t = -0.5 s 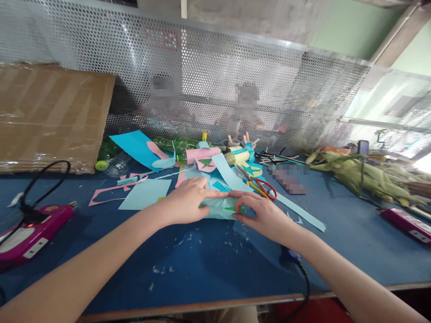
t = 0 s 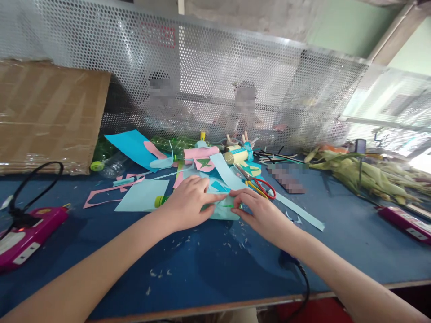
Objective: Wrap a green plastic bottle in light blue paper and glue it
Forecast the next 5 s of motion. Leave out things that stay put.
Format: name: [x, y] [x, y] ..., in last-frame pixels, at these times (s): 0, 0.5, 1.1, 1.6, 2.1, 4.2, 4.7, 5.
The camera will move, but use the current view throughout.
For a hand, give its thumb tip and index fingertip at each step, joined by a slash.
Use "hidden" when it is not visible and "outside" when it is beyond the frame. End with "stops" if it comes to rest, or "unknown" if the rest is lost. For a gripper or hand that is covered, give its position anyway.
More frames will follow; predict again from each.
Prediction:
green plastic bottle with yellow cap: [204, 208] [206, 213] [201, 203] [184, 204] [189, 217] stops
small light blue paper sheet: [219, 205] [211, 198] [203, 208] [205, 205] [214, 176] [210, 172] [162, 140] [164, 146]
left hand: [214, 204]/[226, 198] [211, 232]/[217, 193] [179, 224]/[183, 176] [158, 202]/[164, 189] [170, 209]/[174, 203] [210, 158]/[210, 159] [156, 132]/[153, 133] unknown
right hand: [234, 208]/[236, 213] [228, 229]/[222, 197] [231, 216]/[227, 183] [241, 196]/[236, 185] [234, 164]/[234, 164] [223, 162]/[223, 150] [254, 160]/[254, 153] [251, 170]/[248, 167]

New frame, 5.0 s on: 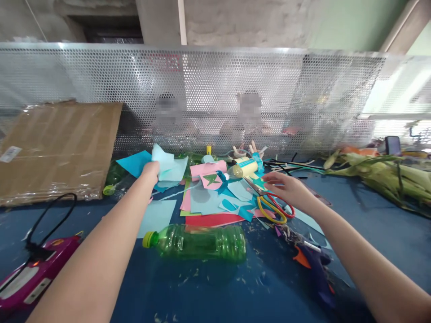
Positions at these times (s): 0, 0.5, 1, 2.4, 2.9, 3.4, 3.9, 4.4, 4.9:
green plastic bottle with yellow cap: [197, 243] [197, 243] [197, 243] [197, 243] [197, 243] [197, 243] [197, 243] [186, 203] [154, 205]
small light blue paper sheet: [170, 167] [175, 182] [152, 187] stops
large light blue paper sheet: [209, 199] [209, 199] [209, 199] [220, 182] [235, 142] [238, 157] [262, 157] [248, 151] [229, 303]
right hand: [263, 186]/[260, 182] [253, 206]/[247, 203] [261, 194]/[255, 195] [231, 172]/[226, 171] [265, 123]/[259, 128] [274, 150]/[269, 149] [289, 140]/[286, 137] [290, 149]/[286, 147] [289, 309]/[278, 316]

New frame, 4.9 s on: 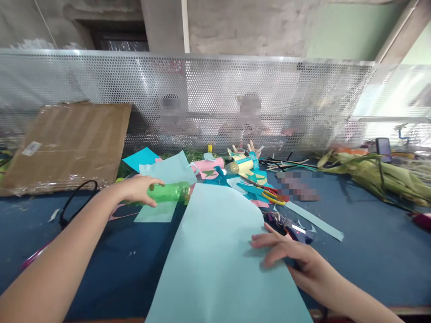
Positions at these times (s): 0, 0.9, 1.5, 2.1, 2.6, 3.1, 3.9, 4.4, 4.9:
green plastic bottle with yellow cap: [162, 193] [195, 190] stops
large light blue paper sheet: [226, 260] [224, 274] [221, 260] [220, 250] [218, 246] [217, 248] stops
left hand: [156, 204]/[164, 184] [195, 194]/[195, 176] outside/[199, 315] [191, 279]/[192, 290] [186, 270]/[175, 273] [188, 276]/[188, 276] [186, 286]/[184, 285] [185, 289]/[186, 292] [184, 290]/[185, 295]
right hand: [272, 265]/[264, 270] [269, 282]/[246, 277] [267, 295]/[267, 295] [253, 255]/[267, 247] [265, 247]/[270, 252] [260, 246]/[268, 258] [261, 248]/[270, 259] [261, 250]/[270, 260] [263, 252]/[271, 262]

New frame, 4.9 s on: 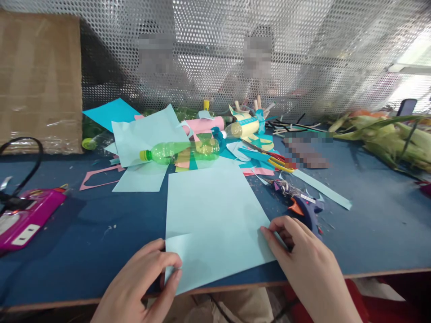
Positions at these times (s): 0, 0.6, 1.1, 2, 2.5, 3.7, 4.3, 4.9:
large light blue paper sheet: [213, 224] [213, 223] [217, 226] [217, 220] [218, 223] [217, 223] [217, 223] [209, 238]
left hand: [173, 270]/[174, 273] [167, 273]/[187, 270] [191, 305]/[203, 292] [185, 303]/[201, 289] [187, 299]/[202, 284] [184, 310]/[207, 287] [177, 309]/[204, 286] outside/[186, 306]
right hand: [266, 225]/[272, 233] [267, 229]/[272, 236] [245, 276]/[228, 260] [218, 312]/[201, 284] [243, 282]/[230, 252] [268, 253]/[251, 231] [264, 304]/[245, 274] [248, 286]/[224, 262]

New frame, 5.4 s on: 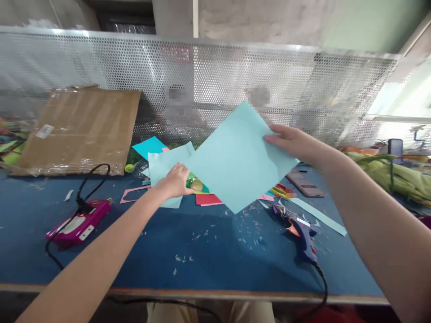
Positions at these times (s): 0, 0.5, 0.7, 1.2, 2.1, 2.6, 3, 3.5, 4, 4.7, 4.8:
green plastic bottle with yellow cap: [193, 183] [208, 204] [215, 214] [215, 214] [215, 214] [216, 210] [221, 202] [238, 158] [233, 157] [229, 171] [228, 175]
large light blue paper sheet: [241, 158] [228, 192] [230, 196] [236, 194] [239, 193] [235, 190] [236, 184] [244, 170] [228, 202] [225, 216] [225, 218]
right hand: [263, 138]/[255, 138] [240, 166]/[237, 165] [242, 175]/[240, 175] [253, 180]/[250, 183] [248, 178]/[245, 175] [228, 229]/[226, 199] [230, 218]/[228, 194] [268, 167]/[261, 162] [271, 154]/[248, 163] [263, 174]/[253, 165] [263, 176]/[254, 166]

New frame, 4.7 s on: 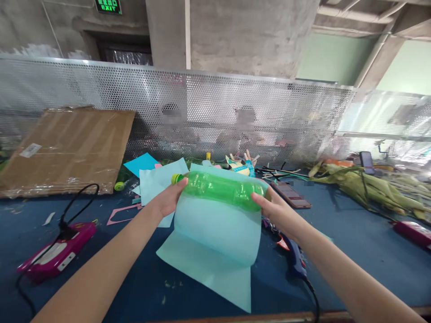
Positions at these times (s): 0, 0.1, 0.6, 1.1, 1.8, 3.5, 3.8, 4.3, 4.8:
green plastic bottle with yellow cap: [220, 189] [219, 193] [223, 195] [222, 200] [226, 205] [216, 217] [215, 219] hidden hidden
large light blue paper sheet: [217, 234] [217, 236] [218, 240] [219, 248] [220, 248] [218, 204] [219, 206] [220, 211] [221, 213]
left hand: [188, 178]/[203, 181] [189, 176]/[203, 181] [191, 179]/[202, 182] [196, 198]/[199, 183] [221, 221]/[227, 192] unknown
right hand: [250, 191]/[242, 182] [250, 193]/[243, 183] [245, 208]/[245, 187] [248, 206]/[246, 192] [251, 202]/[246, 189] [238, 200]/[241, 198] [239, 202]/[243, 192] [242, 206]/[239, 203] [239, 205]/[243, 206]

